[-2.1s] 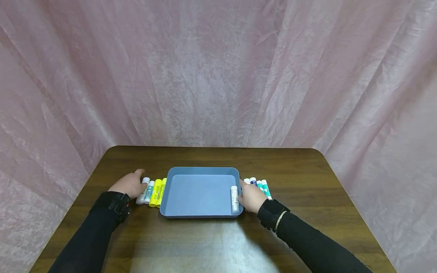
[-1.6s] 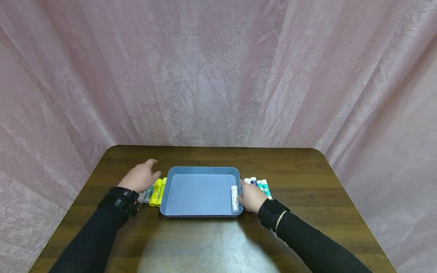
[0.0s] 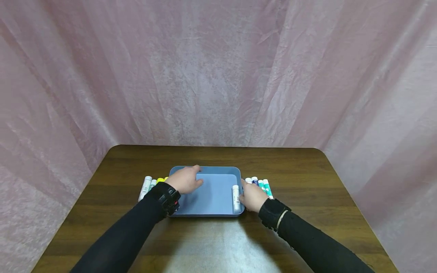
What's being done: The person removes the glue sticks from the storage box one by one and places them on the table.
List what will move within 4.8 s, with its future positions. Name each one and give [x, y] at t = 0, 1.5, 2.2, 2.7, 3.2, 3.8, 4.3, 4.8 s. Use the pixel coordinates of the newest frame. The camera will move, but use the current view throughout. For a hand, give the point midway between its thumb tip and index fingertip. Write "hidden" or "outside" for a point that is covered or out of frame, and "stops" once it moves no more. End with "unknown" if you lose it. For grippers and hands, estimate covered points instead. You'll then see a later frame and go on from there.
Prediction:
white glue stick: [236, 198] [236, 198] [236, 198] [236, 199] [236, 202] [235, 202] [226, 204] [225, 203]
left hand: [201, 174] [224, 186] [230, 197] [231, 198] [234, 197] [234, 198] [230, 196] [230, 189]

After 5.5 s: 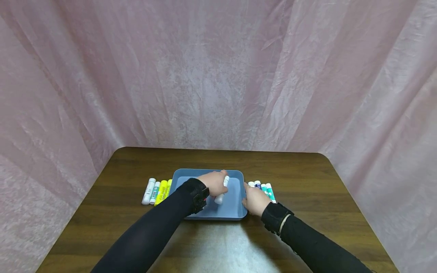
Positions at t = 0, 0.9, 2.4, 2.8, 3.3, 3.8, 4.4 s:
white glue stick: [222, 190] [199, 183] [173, 179] [165, 178] [158, 177] [152, 176] [145, 178]
left hand: [225, 182] [203, 176] [177, 171] [170, 170] [162, 168] [156, 169] [150, 170]

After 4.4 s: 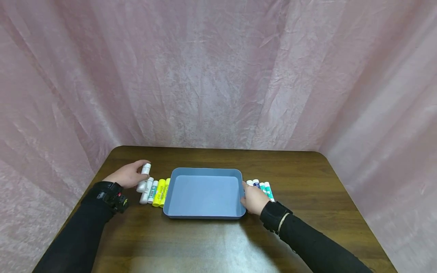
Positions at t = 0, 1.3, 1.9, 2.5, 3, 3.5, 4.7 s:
white glue stick: [143, 177] [137, 184] [138, 186] [138, 188] stops
left hand: [148, 169] [140, 175] [141, 178] [141, 180] stops

